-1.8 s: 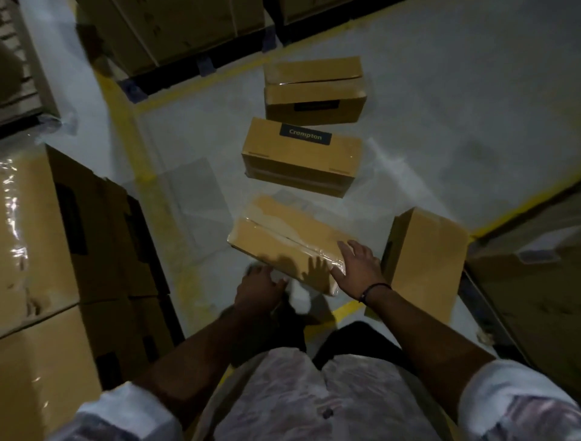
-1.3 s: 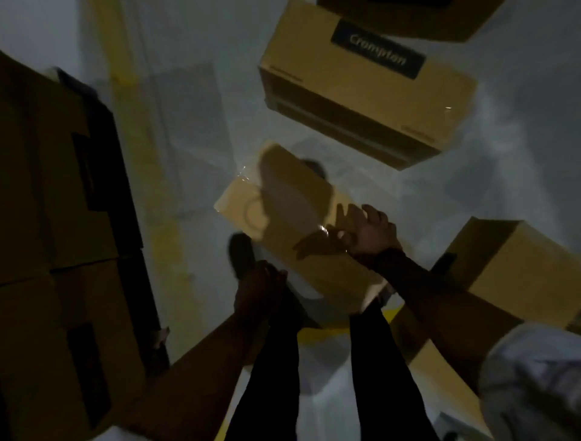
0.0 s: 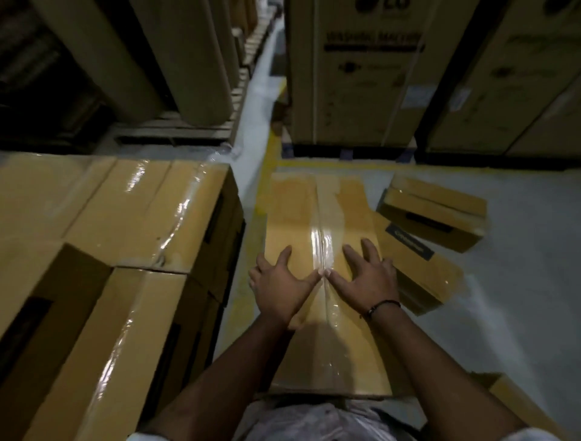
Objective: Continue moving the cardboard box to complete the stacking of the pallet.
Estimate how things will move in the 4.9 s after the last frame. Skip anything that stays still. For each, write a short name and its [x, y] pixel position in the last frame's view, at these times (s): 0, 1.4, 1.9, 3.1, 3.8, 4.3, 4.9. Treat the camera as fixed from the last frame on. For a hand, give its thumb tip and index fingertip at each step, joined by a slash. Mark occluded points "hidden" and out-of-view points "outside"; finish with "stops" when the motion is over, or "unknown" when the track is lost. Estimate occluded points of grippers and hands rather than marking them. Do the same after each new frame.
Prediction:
brown cardboard box with shiny tape: [325, 282] [65, 370] [86, 371] [68, 374] [70, 366] [70, 367] [65, 372]
left hand: [323, 267]/[287, 247] outside outside outside outside outside outside
right hand: [326, 270]/[346, 244] outside/[4, 394] outside/[39, 432] outside outside outside outside

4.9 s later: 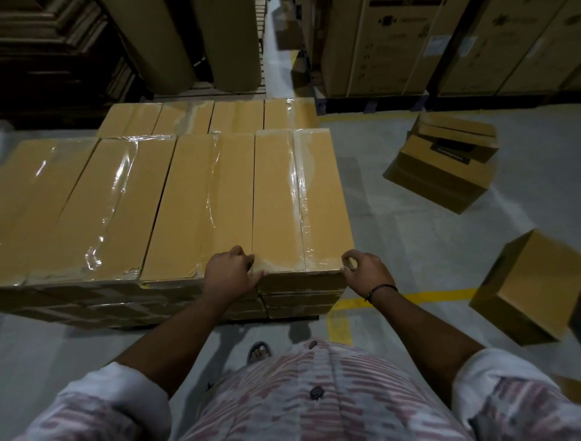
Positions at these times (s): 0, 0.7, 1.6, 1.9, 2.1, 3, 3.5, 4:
brown cardboard box with shiny tape: [301, 205] [307, 209] [306, 218] [304, 219] [304, 218] [302, 198] stops
left hand: [263, 271]/[248, 269] [260, 248]/[254, 223] [257, 199]/[252, 190] [252, 199]/[252, 195] [264, 209]/[254, 199] [342, 253]/[336, 239] [489, 342]/[476, 321] [578, 389]/[558, 369]
right hand: [343, 267]/[344, 262] [319, 252]/[336, 241] [313, 203]/[327, 188] [308, 206]/[324, 183] [307, 209]/[323, 182] [363, 261]/[388, 246] [559, 398]/outside outside

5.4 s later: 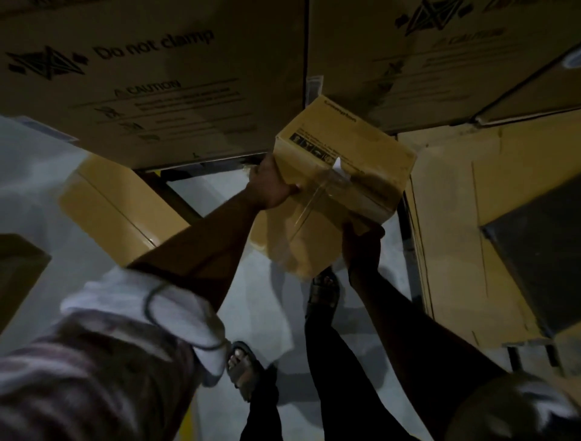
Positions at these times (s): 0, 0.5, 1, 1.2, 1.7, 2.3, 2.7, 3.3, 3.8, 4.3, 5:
brown ceiling fan cardboard box: [331, 186] [222, 160] outside outside outside outside outside outside outside outside outside
left hand: [303, 186]/[277, 151] [73, 274]/outside unknown
right hand: [340, 213]/[359, 225] [217, 259]/[282, 196] unknown

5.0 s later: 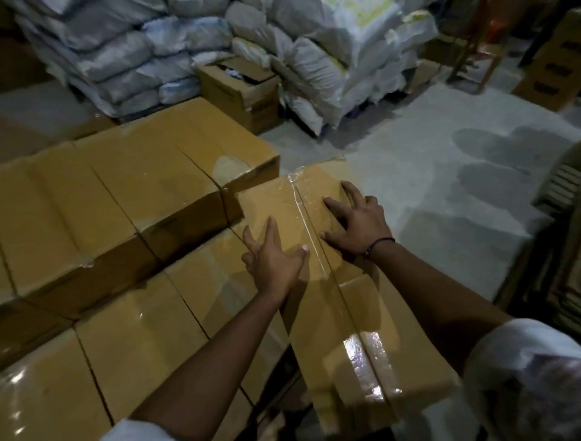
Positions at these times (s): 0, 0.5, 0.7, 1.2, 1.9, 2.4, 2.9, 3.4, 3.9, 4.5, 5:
brown ceiling fan cardboard box: [338, 291] [330, 242] [333, 240] [343, 244] [344, 216] [355, 215] stops
left hand: [305, 244]/[270, 216] [295, 242]/[268, 229] [294, 239]/[269, 226] [327, 273]/[293, 258] [337, 262]/[309, 246] [377, 295]/[327, 261] [370, 294]/[323, 261] [367, 296]/[326, 265] [368, 296]/[325, 265] [365, 297]/[325, 264] [367, 292]/[325, 264]
right hand: [320, 232]/[326, 196] [327, 233]/[317, 210] [328, 229]/[318, 209] [360, 262]/[352, 234] [366, 238]/[351, 213] [393, 270]/[364, 223] [395, 271]/[364, 227] [393, 269]/[367, 229] [392, 270]/[368, 229] [391, 272]/[367, 232] [382, 270]/[366, 231]

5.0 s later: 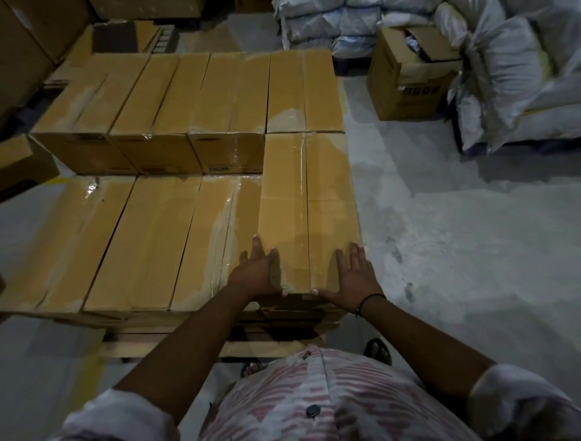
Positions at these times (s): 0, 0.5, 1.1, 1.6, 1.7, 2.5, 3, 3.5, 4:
brown ceiling fan cardboard box: [309, 212] [304, 213] [294, 215] [304, 217] [304, 216] [267, 224] hidden hidden hidden
left hand: [285, 295]/[274, 244] [286, 292]/[275, 243] [280, 290]/[271, 252] [271, 295]/[265, 267] [262, 299]/[253, 273] [64, 390]/[41, 369] outside outside outside
right hand: [313, 289]/[341, 246] [311, 288]/[336, 247] [299, 300]/[311, 266] [295, 291]/[304, 262] [288, 292]/[294, 260] [97, 351]/[103, 313] outside outside outside

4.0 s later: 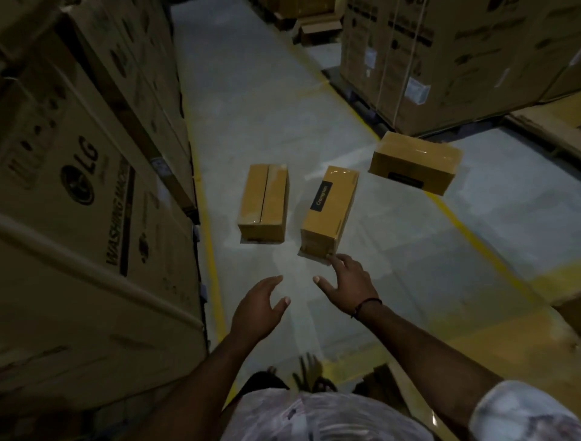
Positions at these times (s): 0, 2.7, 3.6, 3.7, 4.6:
brown Crompton cardboard box: [330, 211] [356, 211] [356, 193] [357, 186] [433, 267]
left hand: [289, 295]/[281, 274] [335, 205]/[336, 205] [351, 177]/[345, 166] [356, 166]/[348, 158] [442, 253]/[454, 214]
right hand: [315, 274]/[329, 254] [359, 204]/[376, 207] [362, 178]/[385, 181] [362, 166]/[385, 176] [455, 269]/[506, 299]

